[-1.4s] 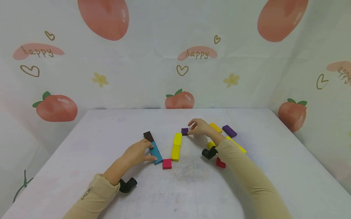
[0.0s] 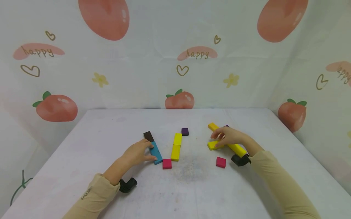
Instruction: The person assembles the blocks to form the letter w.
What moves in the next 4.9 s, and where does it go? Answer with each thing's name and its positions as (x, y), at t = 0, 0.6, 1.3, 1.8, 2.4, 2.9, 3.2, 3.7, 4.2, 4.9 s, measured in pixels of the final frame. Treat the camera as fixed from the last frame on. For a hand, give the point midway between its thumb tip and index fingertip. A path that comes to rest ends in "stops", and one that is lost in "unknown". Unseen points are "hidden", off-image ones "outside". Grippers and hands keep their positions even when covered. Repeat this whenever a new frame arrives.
short yellow block: (214, 145) (215, 145) (211, 141) (204, 138) (196, 135) (193, 136) stops
right hand: (213, 143) (213, 147) (210, 143) (203, 139) (195, 137) (191, 136) (191, 135) (193, 136) (192, 137) (194, 140)

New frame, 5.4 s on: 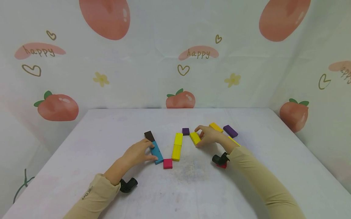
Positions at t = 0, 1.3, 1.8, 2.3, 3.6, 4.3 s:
right hand: (194, 139) (194, 140) (194, 140) (202, 136) (218, 131) (218, 130)

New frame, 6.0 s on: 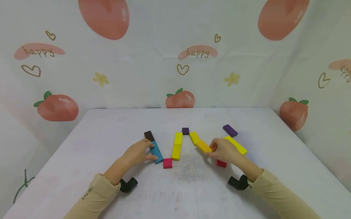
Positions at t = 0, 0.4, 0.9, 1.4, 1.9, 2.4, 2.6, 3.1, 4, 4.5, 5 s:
right hand: (208, 153) (207, 156) (206, 156) (202, 152) (201, 152) (199, 152) (199, 153) (200, 152) (200, 151) (210, 151) (217, 160)

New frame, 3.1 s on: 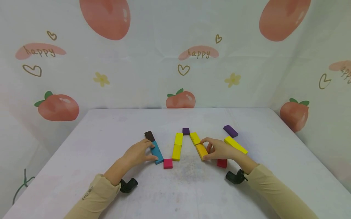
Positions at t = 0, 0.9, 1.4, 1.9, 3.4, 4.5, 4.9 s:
red square block: (222, 163) (222, 163) (222, 163) (221, 162) (214, 161) stops
right hand: (200, 152) (200, 151) (211, 152) (218, 161) (212, 163) stops

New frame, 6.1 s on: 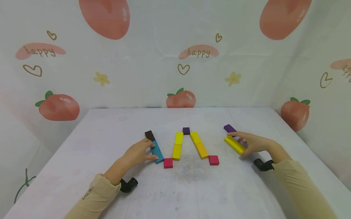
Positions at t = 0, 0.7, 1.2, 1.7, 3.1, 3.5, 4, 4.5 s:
long yellow block: (235, 145) (236, 146) (235, 145) (230, 145) (222, 147) stops
right hand: (233, 147) (233, 149) (232, 148) (227, 146) (217, 146) (217, 147) (218, 147) (220, 148)

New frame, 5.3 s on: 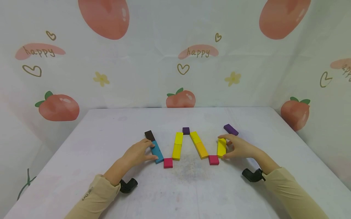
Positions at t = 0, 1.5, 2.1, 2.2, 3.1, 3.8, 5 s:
purple rectangular block: (231, 130) (231, 130) (231, 130) (231, 130) (231, 130) (230, 130) (224, 128)
right hand: (219, 149) (227, 137) (230, 131) (230, 131) (229, 131) (228, 131) (220, 127)

